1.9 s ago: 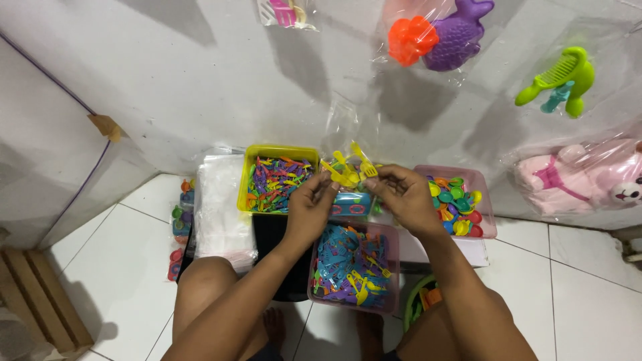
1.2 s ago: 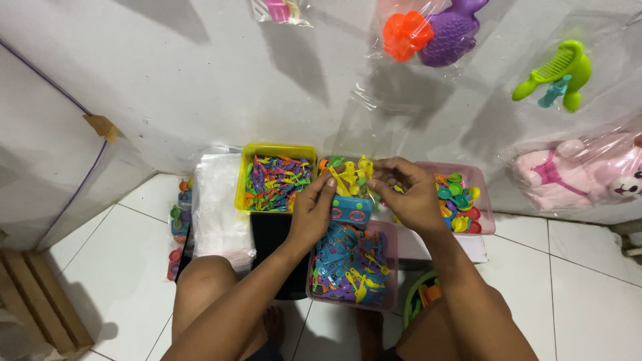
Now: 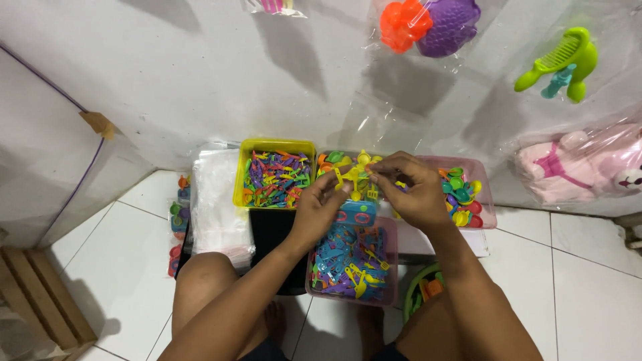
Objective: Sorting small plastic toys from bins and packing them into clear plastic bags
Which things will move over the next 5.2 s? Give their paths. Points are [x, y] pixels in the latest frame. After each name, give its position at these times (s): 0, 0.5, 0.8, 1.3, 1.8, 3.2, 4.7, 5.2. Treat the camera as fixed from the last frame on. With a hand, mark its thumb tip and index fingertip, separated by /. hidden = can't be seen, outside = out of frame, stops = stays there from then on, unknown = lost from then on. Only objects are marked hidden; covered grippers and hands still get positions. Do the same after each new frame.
clear plastic bag with blue toy stove and yellow utensils: [361, 170] [357, 174] [359, 175] [364, 174] [367, 169] [347, 182] [296, 173] [266, 163]
left hand: [349, 190]/[348, 170] [358, 198]/[352, 187] [353, 198]/[347, 186] [356, 192]/[354, 191] [363, 204]/[353, 185] [330, 181]/[327, 164] [280, 155]/[281, 150] [234, 143]/[235, 133]
right hand: [370, 179]/[371, 170] [369, 180]/[369, 176] [369, 181]/[372, 178] [372, 180]/[379, 176] [380, 176]/[383, 171] [368, 180]/[365, 174] [319, 167]/[321, 162] [310, 129]/[308, 131]

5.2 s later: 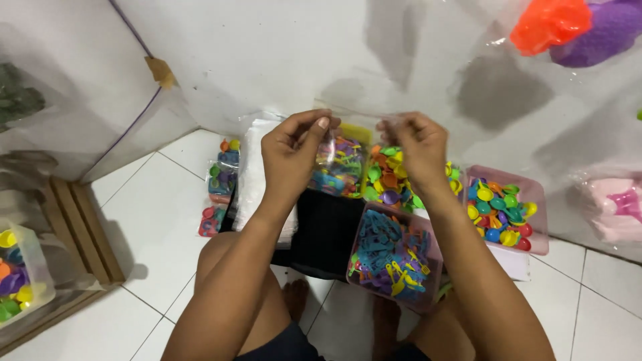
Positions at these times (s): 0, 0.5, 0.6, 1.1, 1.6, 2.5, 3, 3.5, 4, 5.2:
clear plastic bag with blue toy stove and yellow utensils: [346, 148] [322, 137] [330, 139] [369, 144] [415, 160] [369, 136] [347, 123] [362, 126] [373, 157] [415, 177]
small red-orange toy utensils: hidden hidden hidden hidden hidden hidden hidden [373, 175] [469, 127] [444, 153]
left hand: [327, 122]/[329, 112] [305, 115]/[307, 104] [309, 120]/[311, 104] [358, 129]/[364, 117] [402, 135]/[404, 126] [353, 113]/[352, 106] [333, 104]/[332, 96] [345, 108]/[345, 100] [375, 134]/[375, 125] [397, 156]/[398, 147]
right hand: [395, 120]/[392, 122] [364, 172]/[362, 169] [386, 176]/[389, 169] [485, 217]/[484, 211] [471, 219]/[469, 207] [415, 179]/[410, 174] [347, 187]/[342, 181] [376, 181]/[369, 175] [479, 132]/[491, 122] [459, 158]/[459, 152]

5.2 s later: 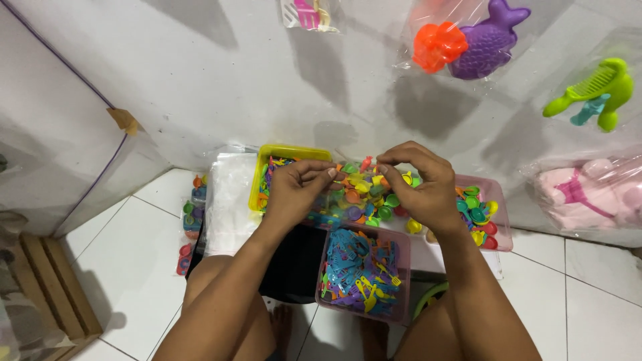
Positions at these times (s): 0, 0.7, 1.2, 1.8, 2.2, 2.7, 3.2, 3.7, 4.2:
clear plastic bag with blue toy stove and yellow utensils: [349, 189] [345, 190] [346, 186] [346, 186] [345, 184] [345, 186] [348, 179] [351, 155] [332, 151]
small red-orange toy utensils: [367, 163] [351, 180] [350, 181] [352, 186] [357, 181] [349, 189] [351, 195] [348, 182] [345, 181]
left hand: [333, 172]/[335, 164] [329, 169]/[332, 161] [328, 167]/[330, 159] [326, 165]/[329, 158] [343, 186]/[330, 149] [345, 181]/[339, 170] [344, 177]/[340, 169] [346, 196]/[335, 167] [339, 197]/[340, 180]
right hand: [381, 166]/[379, 161] [374, 172]/[375, 167] [373, 172]/[379, 148] [370, 186]/[370, 169] [369, 186]/[371, 170] [363, 187]/[367, 179] [359, 206]/[363, 190] [361, 194]/[360, 181] [356, 189]/[354, 179]

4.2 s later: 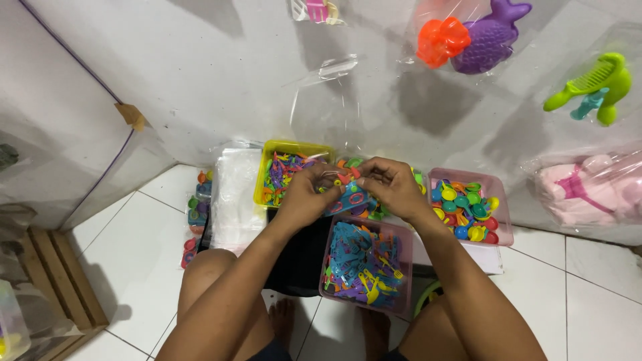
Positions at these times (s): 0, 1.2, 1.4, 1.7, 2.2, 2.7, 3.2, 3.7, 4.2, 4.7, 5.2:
clear plastic bag with blue toy stove and yellow utensils: [336, 145] [333, 145] [336, 144] [343, 146] [331, 147] [330, 146] [326, 147] [325, 149] [327, 147] [319, 154] [318, 160]
right hand: [360, 184]/[358, 174] [356, 176]/[353, 167] [358, 173]/[355, 167] [354, 176]/[357, 159] [354, 180]/[357, 171] [353, 180]/[356, 177] [351, 177]/[356, 180] [351, 181]/[353, 179] stops

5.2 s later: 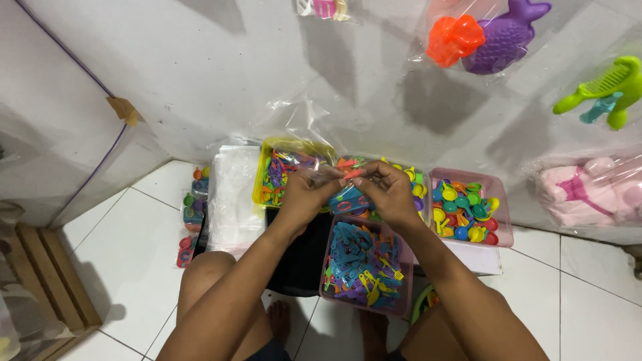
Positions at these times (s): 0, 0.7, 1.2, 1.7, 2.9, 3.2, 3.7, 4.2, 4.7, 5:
clear plastic bag with blue toy stove and yellow utensils: [323, 158] [329, 168] [326, 161] [326, 161] [334, 163] [338, 157] [339, 165] [340, 171] [342, 161] [339, 157]
small red-orange toy utensils: [349, 169] [350, 167] [348, 169] [351, 168] [346, 179] [354, 176] [354, 186] stops
left hand: [349, 184]/[343, 176] [341, 172]/[341, 169] [341, 169]/[339, 170] [340, 171]/[335, 165] [343, 176]/[333, 154] [352, 183]/[347, 180] [348, 183]/[350, 179] [346, 183]/[349, 181] [345, 182]/[349, 182] [350, 185]/[349, 175]
right hand: [354, 179]/[357, 176] [357, 175]/[361, 177] [352, 178]/[360, 168] [349, 184]/[361, 162] [353, 177]/[354, 168] [366, 169]/[368, 160] [362, 180]/[361, 178] [356, 185]/[359, 170] [361, 174]/[363, 165] [363, 172]/[362, 166]

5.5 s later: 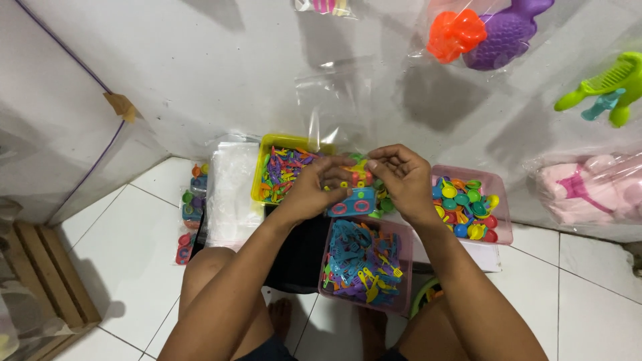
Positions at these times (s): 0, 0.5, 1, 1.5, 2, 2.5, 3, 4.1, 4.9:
clear plastic bag with blue toy stove and yellow utensils: [343, 145] [345, 145] [348, 142] [347, 142] [343, 142] [346, 143] [358, 141] [353, 143] [352, 145]
left hand: [350, 194]/[351, 161] [346, 188]/[344, 161] [348, 191]/[349, 163] [349, 192]/[349, 165] [351, 193]/[351, 167] [349, 191]/[347, 167] [347, 172]/[345, 165] [351, 179]/[345, 170] [346, 168]/[352, 166]
right hand: [371, 162]/[371, 155] [364, 172]/[369, 158] [366, 169]/[373, 163] [366, 170]/[371, 160] [361, 178]/[366, 166] [362, 174]/[363, 167] [366, 174]/[368, 167] [364, 171]/[367, 166] [370, 161]/[369, 157]

